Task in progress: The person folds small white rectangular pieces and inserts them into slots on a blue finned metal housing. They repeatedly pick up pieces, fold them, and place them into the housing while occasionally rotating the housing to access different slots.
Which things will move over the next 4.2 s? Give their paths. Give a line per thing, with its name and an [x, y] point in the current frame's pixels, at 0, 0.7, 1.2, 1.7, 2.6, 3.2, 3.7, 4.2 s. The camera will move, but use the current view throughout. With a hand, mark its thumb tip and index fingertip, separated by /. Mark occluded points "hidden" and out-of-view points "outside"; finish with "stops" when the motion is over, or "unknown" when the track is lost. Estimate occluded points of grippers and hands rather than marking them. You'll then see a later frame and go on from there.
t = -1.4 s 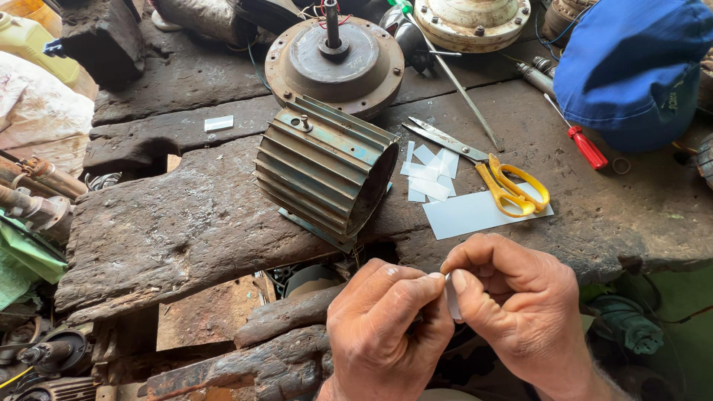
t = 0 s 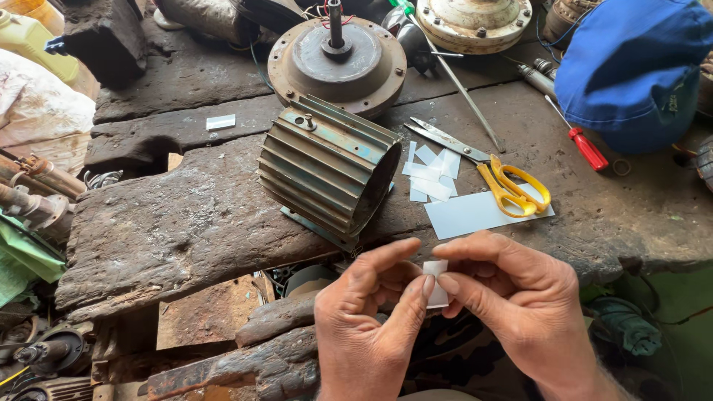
small folded white paper piece: [436, 283] [444, 301] [444, 306] [436, 270] [448, 296] [445, 287] [431, 285] [455, 297]
left hand: [426, 283]/[416, 247] [436, 292]/[432, 277] [434, 292]/[432, 280] [439, 280]/[431, 259] [445, 291]/[432, 286] [438, 285]/[428, 280] [417, 287]/[414, 280] [456, 318]/[455, 278]
right hand: [446, 282]/[440, 251] [453, 290]/[447, 268] [455, 291]/[448, 279] [442, 294]/[444, 272] [451, 292]/[452, 283] [445, 297]/[446, 284] [439, 292]/[446, 278] [470, 284]/[462, 277]

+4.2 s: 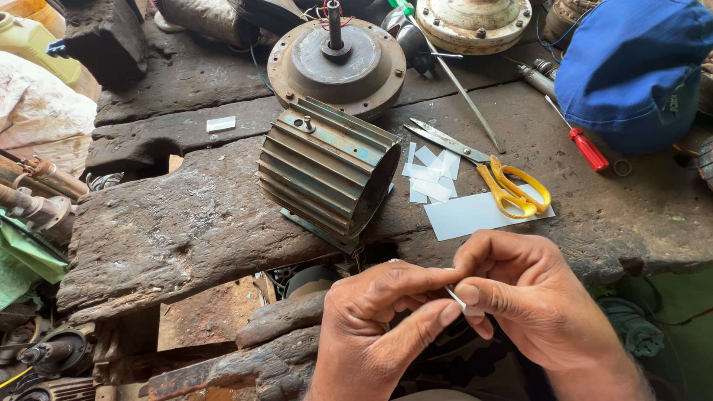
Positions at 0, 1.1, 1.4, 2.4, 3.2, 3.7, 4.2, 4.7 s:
small folded white paper piece: [456, 299] [419, 270] [396, 226] hidden hidden [376, 203] hidden hidden
left hand: [456, 319]/[456, 280] [413, 277]/[405, 251] [291, 198]/[283, 189] [285, 156]/[316, 183] [285, 155]/[316, 176] [284, 155]/[316, 178] [286, 157]/[317, 182] [284, 158]/[316, 185]
right hand: [471, 285]/[463, 278] [425, 290]/[420, 249] [415, 239]/[406, 216] [372, 205]/[370, 203] [370, 199]/[371, 180] [363, 211]/[376, 184] [365, 204]/[369, 182] [370, 198]/[371, 193]

